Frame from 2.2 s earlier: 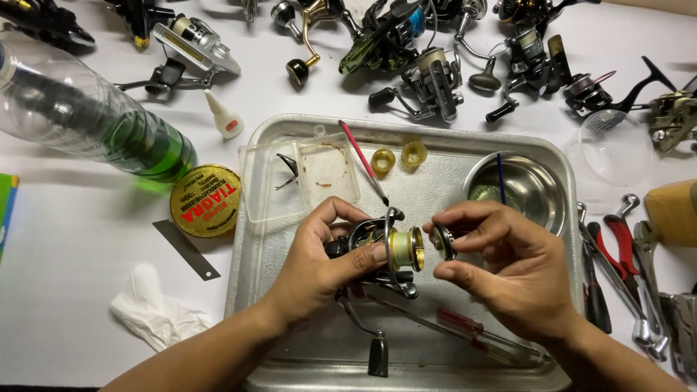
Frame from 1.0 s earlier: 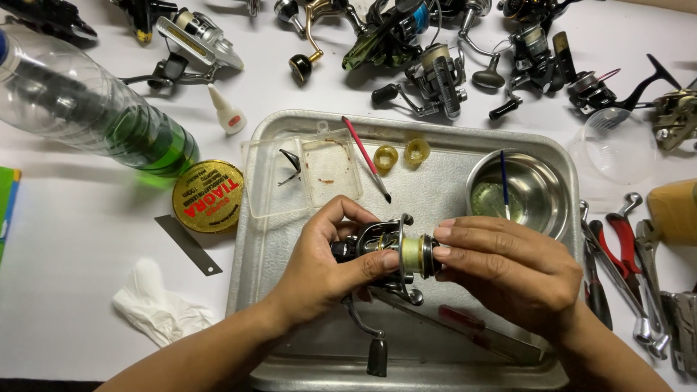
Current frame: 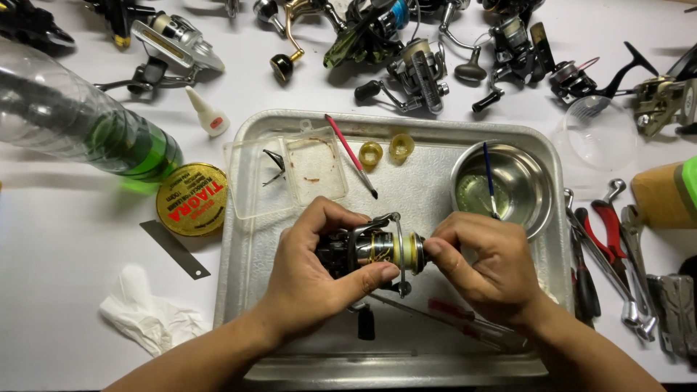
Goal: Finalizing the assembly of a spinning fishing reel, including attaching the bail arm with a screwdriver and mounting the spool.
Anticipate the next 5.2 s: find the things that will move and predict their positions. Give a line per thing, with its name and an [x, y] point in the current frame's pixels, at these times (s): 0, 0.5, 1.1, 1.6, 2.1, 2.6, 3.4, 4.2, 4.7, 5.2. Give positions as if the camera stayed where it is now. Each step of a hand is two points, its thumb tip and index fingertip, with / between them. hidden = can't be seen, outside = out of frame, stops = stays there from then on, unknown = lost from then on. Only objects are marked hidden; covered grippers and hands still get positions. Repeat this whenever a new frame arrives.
left hand: [394, 272]/[361, 231] [392, 268]/[363, 229] [391, 265]/[361, 232] [390, 264]/[359, 230] [391, 268]/[362, 231] [395, 271]/[365, 232] [387, 264]/[359, 228] [395, 282]/[363, 234] [383, 258]/[361, 229] [383, 257]/[367, 233]
right hand: [428, 241]/[432, 261] [435, 257]/[434, 240] [431, 267]/[433, 238] [428, 254]/[429, 238] [437, 258]/[437, 239] [435, 261]/[440, 245] [428, 259]/[434, 244] [433, 254]/[439, 268] [428, 261]/[437, 239] [434, 277]/[436, 253]

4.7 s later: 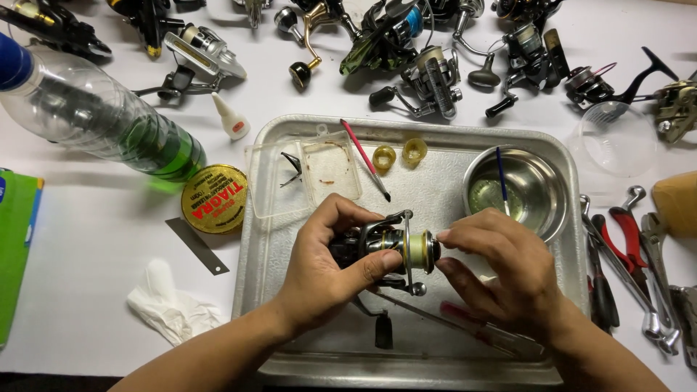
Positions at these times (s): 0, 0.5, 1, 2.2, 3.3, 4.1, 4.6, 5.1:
black and gold spinning reel with pale yellow line: [381, 246] [385, 252] [389, 251] [372, 238] [403, 274] [398, 254] [402, 266] [380, 251]
round black drag knob: [432, 250] [438, 262] [437, 258] [400, 207] [439, 255] [418, 214] [423, 221] [358, 202]
small stained crumpled tissue: [559, 294] [559, 294] [559, 294] [533, 295] hidden [394, 317] [415, 299] [449, 256]
left hand: [396, 256]/[375, 228] [395, 255]/[381, 232] [404, 265]/[382, 231] [367, 227]/[369, 201] [380, 226]/[400, 230] [383, 228]/[413, 231] [384, 232]/[413, 228] [370, 243]/[394, 211]
right hand: [440, 261]/[449, 239] [445, 274]/[447, 252] [447, 248]/[454, 270] [543, 294]/[536, 273] [414, 283]/[410, 280] [398, 278]/[423, 292] [413, 286]/[443, 290] [456, 273]/[442, 242]

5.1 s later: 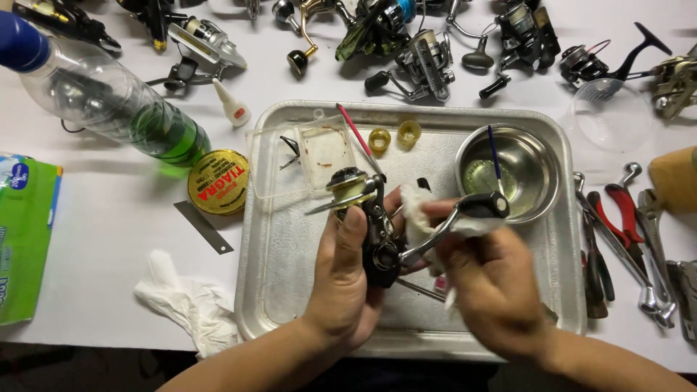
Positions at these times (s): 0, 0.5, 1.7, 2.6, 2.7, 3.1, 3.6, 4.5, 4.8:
black and gold spinning reel with pale yellow line: [368, 223] [368, 233] [384, 251] [380, 244] [387, 251] [384, 244] [388, 262] [353, 234] [420, 232]
round black drag knob: [346, 177] [345, 194] [384, 215] [386, 200] [399, 210] [409, 210] [398, 229] [349, 189] [428, 181]
small stained crumpled tissue: [433, 226] [435, 256] [427, 288] [455, 252] [457, 248] [469, 233] [468, 266] [405, 274] [405, 274]
left hand: [356, 213]/[383, 188] [375, 223]/[371, 183] [421, 258]/[376, 229] [368, 221]/[408, 221] [370, 229]/[412, 225] [405, 272]/[398, 216] [412, 283]/[426, 252] [369, 250]/[383, 212] [374, 297]/[377, 250]
right hand: [441, 243]/[429, 215] [422, 273]/[433, 273] [427, 277]/[450, 283] [389, 284]/[413, 262] [398, 286]/[425, 276] [470, 241]/[478, 243] [484, 257]/[452, 250] [450, 280]/[402, 239] [490, 288]/[468, 304]

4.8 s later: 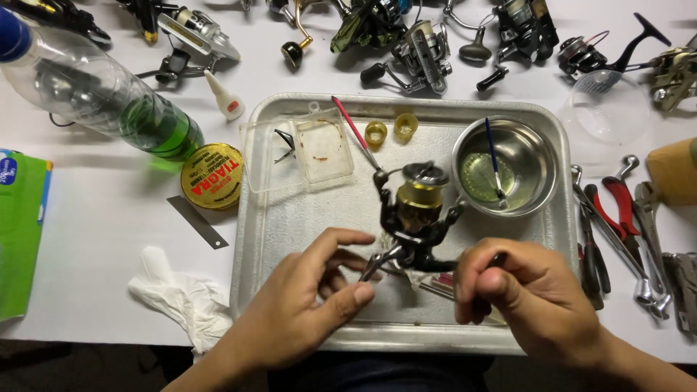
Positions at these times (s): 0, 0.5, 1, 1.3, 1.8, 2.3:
black and gold spinning reel with pale yellow line: [417, 224] [416, 224] [401, 228] [411, 215] [410, 228] [416, 219]
round black drag knob: [425, 173] [424, 176] [404, 185] [413, 164] [418, 181] [417, 177]
left hand: [370, 291]/[374, 244] [329, 233]/[319, 216] [359, 285]/[353, 282] [383, 337]/[376, 326] [318, 235]/[303, 234] [382, 320]/[369, 312]
right hand: [487, 280]/[465, 297] [477, 297]/[462, 312] [461, 288]/[447, 311] [463, 279]/[453, 303] [479, 304]/[462, 320] [465, 273]/[458, 300]

